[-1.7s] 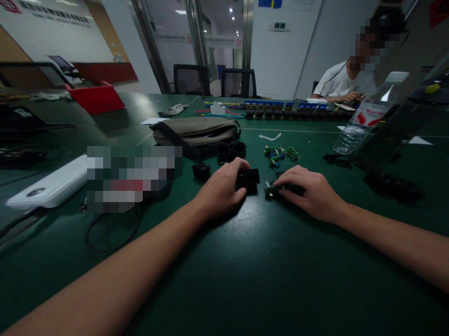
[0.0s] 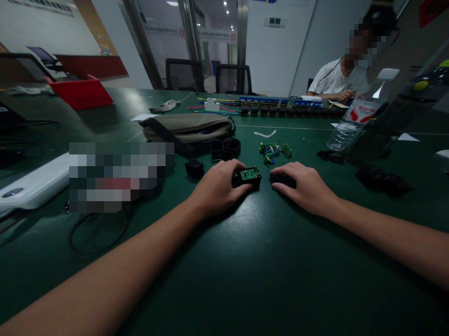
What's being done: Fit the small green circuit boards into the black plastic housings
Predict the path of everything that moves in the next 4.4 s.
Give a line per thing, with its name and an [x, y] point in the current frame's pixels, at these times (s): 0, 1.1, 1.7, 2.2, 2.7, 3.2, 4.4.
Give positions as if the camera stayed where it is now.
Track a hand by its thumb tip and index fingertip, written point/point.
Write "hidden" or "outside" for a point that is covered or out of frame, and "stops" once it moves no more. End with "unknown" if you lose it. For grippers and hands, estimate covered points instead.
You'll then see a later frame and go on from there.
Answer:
black plastic housing: [248, 178] [263, 191] [263, 195] [269, 195] hidden hidden hidden
flat black plastic cover: [276, 178] [266, 184] [265, 189] [270, 186] hidden hidden hidden
black plastic housing: [194, 169] [194, 169] [194, 169] [194, 169] [194, 169] hidden [239, 179]
left hand: [251, 186]/[246, 173] [263, 195]/[263, 184] [263, 199]/[265, 187] [261, 200]/[261, 186] [235, 177]/[232, 166] [220, 172]/[216, 161] [246, 191]/[246, 173]
right hand: [274, 184]/[269, 177] [281, 192]/[275, 194] [275, 199]/[275, 199] [280, 199]/[271, 190] [332, 163]/[327, 163] [288, 174]/[279, 166] [266, 191]/[257, 181]

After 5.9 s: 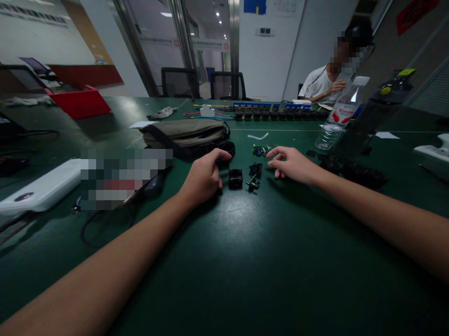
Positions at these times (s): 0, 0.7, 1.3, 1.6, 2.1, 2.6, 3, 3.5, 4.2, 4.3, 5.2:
small green circuit board: [253, 184] [258, 185] [259, 184] [256, 181] [253, 175] [254, 174] [255, 177] stops
left hand: [216, 171]/[230, 160] [216, 170]/[228, 170] [213, 169]/[225, 171] [233, 180]/[234, 169] [234, 185]/[238, 173] stops
right hand: [268, 165]/[264, 161] [253, 191]/[254, 185] [255, 189]/[253, 184] [255, 184]/[252, 181] [257, 181]/[254, 177] [259, 180]/[254, 176] [260, 182]/[255, 174] [258, 182]/[257, 174] [258, 182]/[260, 184] [258, 182]/[260, 183] [255, 187]/[260, 185]

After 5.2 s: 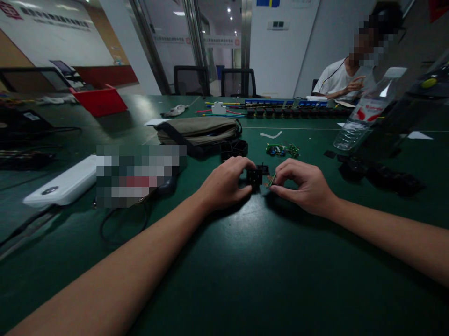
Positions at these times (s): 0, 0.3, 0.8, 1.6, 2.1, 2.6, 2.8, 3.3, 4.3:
right hand: [272, 189]/[277, 187] [275, 186]/[279, 187] [276, 186]/[279, 188] [271, 192]/[271, 188] [273, 183]/[271, 184] [272, 178]/[274, 177] [271, 180]/[271, 179] [275, 182]/[270, 181] [273, 182]/[271, 182]

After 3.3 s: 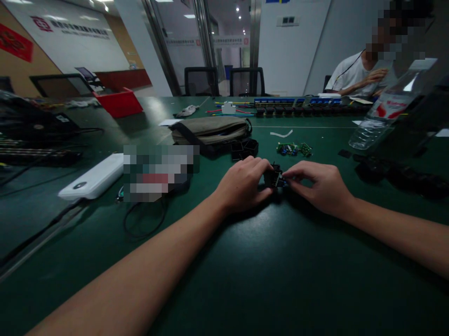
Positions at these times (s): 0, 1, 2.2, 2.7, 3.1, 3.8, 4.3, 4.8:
small green circuit board: [279, 179] [276, 176] hidden [265, 177] [265, 176] [266, 178] [266, 179] hidden
flat black plastic cover: [276, 168] [276, 168] [276, 168] [276, 168] [276, 168] [285, 181] [287, 173] [280, 178]
left hand: [269, 189]/[270, 174] [269, 188]/[267, 176] [271, 190]/[273, 175] [269, 185]/[267, 177] [267, 185]/[266, 176] [269, 189]/[266, 175] [272, 191]/[268, 176] [282, 194]/[278, 179]
right hand: [288, 181]/[283, 180] [286, 181]/[283, 181] [286, 193]/[270, 185] [288, 179]/[278, 168] [295, 168]/[288, 151] [286, 187]/[285, 179] [291, 179]/[285, 170] [289, 180]/[287, 182]

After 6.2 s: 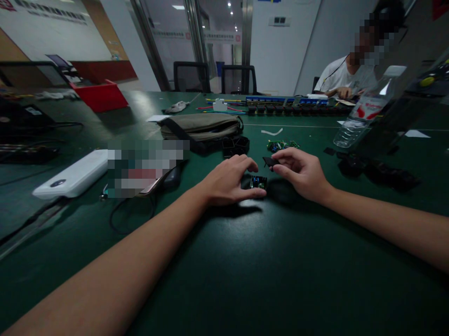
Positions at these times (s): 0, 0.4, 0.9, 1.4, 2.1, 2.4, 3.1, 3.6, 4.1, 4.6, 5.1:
black plastic housing: [258, 184] [258, 183] [260, 182] [258, 181] [257, 181] [258, 182] [257, 181] [264, 175] [262, 176] stops
flat black plastic cover: [270, 162] [269, 166] [264, 172] [265, 173] [263, 176] [261, 178] [260, 178] [265, 172] [262, 172] [261, 173] [265, 175]
left hand: [267, 194]/[257, 175] [264, 195]/[254, 180] [266, 197]/[251, 182] [264, 191]/[260, 180] [265, 192]/[260, 180] [265, 191]/[261, 179] [264, 190]/[259, 179] [263, 184]/[262, 168] [266, 187]/[261, 174] [266, 186]/[259, 177] [268, 194]/[259, 178]
right hand: [273, 169]/[272, 161] [272, 171]/[279, 168] [268, 183]/[274, 176] [271, 179]/[269, 169] [271, 177]/[267, 177] [268, 188]/[265, 180] [268, 188]/[264, 179] [270, 178]/[266, 163] [270, 183]/[265, 165] [269, 183]/[262, 167] [269, 178]/[265, 166]

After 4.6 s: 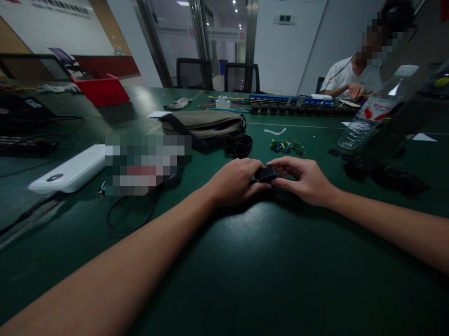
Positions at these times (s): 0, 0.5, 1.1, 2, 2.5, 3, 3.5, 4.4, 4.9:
black plastic housing: [265, 176] [267, 179] [266, 180] [271, 178] [286, 175] hidden hidden hidden hidden
small green circuit board: hidden hidden hidden hidden hidden hidden hidden [282, 149] [276, 163]
left hand: [269, 186]/[262, 177] [271, 194]/[261, 178] [271, 189]/[262, 181] [263, 187]/[263, 175] [240, 169]/[249, 157] [234, 167]/[235, 153] [239, 170]/[237, 167] [247, 172]/[247, 160] [244, 177]/[249, 160]
right hand: [272, 184]/[266, 167] [273, 179]/[269, 166] [272, 180]/[266, 171] [269, 181]/[271, 174] [280, 178]/[272, 172] [312, 159]/[307, 156] [296, 152]/[290, 140] [285, 152]/[280, 145] [272, 163]/[270, 163]

